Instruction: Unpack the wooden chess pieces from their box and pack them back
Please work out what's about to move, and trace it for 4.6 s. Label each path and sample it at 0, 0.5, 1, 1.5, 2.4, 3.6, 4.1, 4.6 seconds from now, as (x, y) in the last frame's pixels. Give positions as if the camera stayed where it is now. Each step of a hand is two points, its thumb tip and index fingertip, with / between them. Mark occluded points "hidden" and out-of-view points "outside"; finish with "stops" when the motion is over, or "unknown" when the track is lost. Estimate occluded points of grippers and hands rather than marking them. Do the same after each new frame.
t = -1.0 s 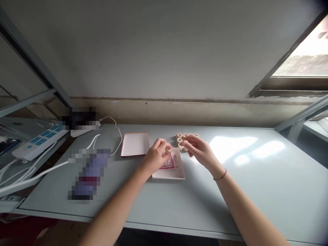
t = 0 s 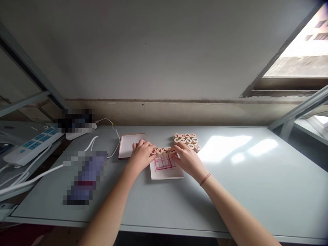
round wooden chess piece: (177, 135) (175, 135) (160, 143) (167, 147) (155, 158) (154, 157) hidden hidden
round wooden chess piece: hidden hidden (160, 146) (153, 155) hidden hidden hidden hidden
round wooden chess piece: (182, 135) (182, 135) (182, 135) (182, 135) (182, 135) (183, 135) (159, 145) (174, 145)
round wooden chess piece: hidden hidden hidden hidden hidden hidden (158, 149) (159, 157)
left hand: (155, 154)/(156, 150) (158, 156)/(156, 148) (162, 148)/(162, 136) (154, 159)/(154, 160) (147, 156)/(144, 164) (149, 152)/(150, 158) (160, 154)/(160, 142) (160, 160)/(161, 159)
right hand: (175, 153)/(173, 154) (174, 138)/(173, 134) (159, 141)/(160, 139) (166, 145)/(166, 144) (160, 162)/(157, 160) (180, 137)/(181, 134) (159, 145)/(158, 141) (174, 144)/(172, 143)

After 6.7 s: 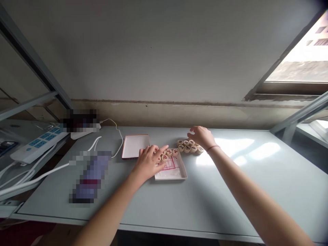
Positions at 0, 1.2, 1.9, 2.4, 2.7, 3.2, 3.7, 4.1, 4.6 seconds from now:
round wooden chess piece: (192, 136) (183, 146) (177, 157) (172, 158) stops
round wooden chess piece: (198, 138) (198, 138) (198, 138) (198, 138) (198, 138) (198, 137) (178, 151) (183, 150) (184, 149)
round wooden chess piece: hidden hidden hidden hidden hidden hidden (176, 153) (176, 152) (177, 161)
left hand: (163, 162)/(166, 148) (167, 153)/(167, 151) (170, 161)/(169, 150) (168, 161)/(166, 148) (168, 162)/(166, 149) (172, 161)/(167, 147) (176, 160)/(177, 148) (176, 158)/(177, 153) (179, 164)/(178, 166)
right hand: (190, 134)/(190, 132) (183, 145)/(180, 145) (174, 158)/(173, 158) (176, 160)/(174, 161) (174, 161)/(174, 162) (192, 137)/(198, 140) (176, 151)/(177, 151) (183, 150)/(184, 152) (184, 150)/(187, 153)

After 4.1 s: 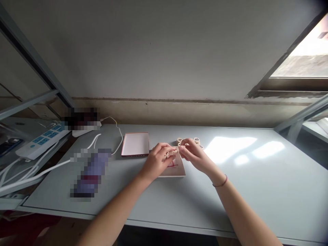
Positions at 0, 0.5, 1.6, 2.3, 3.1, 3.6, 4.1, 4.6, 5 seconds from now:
round wooden chess piece: (181, 148) (182, 146) (176, 155) stops
round wooden chess piece: (174, 150) (175, 158) hidden hidden hidden hidden hidden hidden hidden
round wooden chess piece: (179, 139) (179, 139) (179, 139) (179, 140) (167, 149) (172, 150) (164, 158) (160, 163) (158, 162)
round wooden chess piece: hidden hidden hidden hidden (164, 152) (160, 159) (157, 163) hidden hidden
left hand: (174, 155)/(175, 150) (177, 161)/(177, 163) (162, 159)/(168, 148) (163, 161)/(167, 148) (170, 155)/(173, 149) (161, 163)/(163, 162) (161, 166)/(161, 167) (154, 161)/(155, 164) (153, 162)/(153, 166)
right hand: (181, 147)/(183, 150) (182, 148)/(185, 150) (179, 157)/(176, 156) (176, 140)/(175, 137) (167, 151)/(166, 150) (172, 149)/(172, 149) (164, 161)/(161, 161) (164, 167)/(161, 168) (163, 165)/(161, 166)

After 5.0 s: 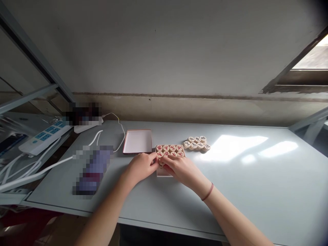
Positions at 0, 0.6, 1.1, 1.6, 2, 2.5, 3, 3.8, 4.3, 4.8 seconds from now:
round wooden chess piece: (191, 139) (191, 139) (191, 138) (191, 138) (169, 149) (181, 146) (171, 161) (167, 162) stops
round wooden chess piece: (197, 139) (197, 139) (197, 139) (197, 139) (197, 139) (197, 139) (197, 139) (196, 138) (195, 138) (182, 144)
left hand: (157, 162)/(156, 165) (156, 161)/(156, 165) (166, 147)/(165, 151) (161, 149)/(160, 153) (172, 155)/(171, 142) (167, 157)/(169, 154) (166, 165)/(167, 161) (167, 168)/(174, 157) (170, 164)/(174, 158) (176, 157)/(174, 144)
right hand: (167, 164)/(164, 165) (165, 166)/(164, 164) (188, 138)/(190, 135) (187, 140)/(188, 135) (172, 146)/(171, 137) (180, 143)/(179, 144) (175, 164)/(170, 161) (190, 137)/(188, 135) (194, 140)/(194, 139) (181, 141)/(179, 142)

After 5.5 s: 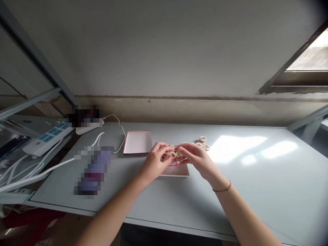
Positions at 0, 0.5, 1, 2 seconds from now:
round wooden chess piece: (179, 151) (186, 148) (176, 162) (174, 162)
round wooden chess piece: (170, 154) (174, 162) hidden hidden
left hand: (172, 157)/(175, 152) (175, 165)/(172, 165) (172, 164)/(172, 160) (168, 164)/(174, 155)
right hand: (179, 148)/(174, 150) (184, 148)/(181, 147) (175, 164)/(176, 166) (178, 163)/(176, 164)

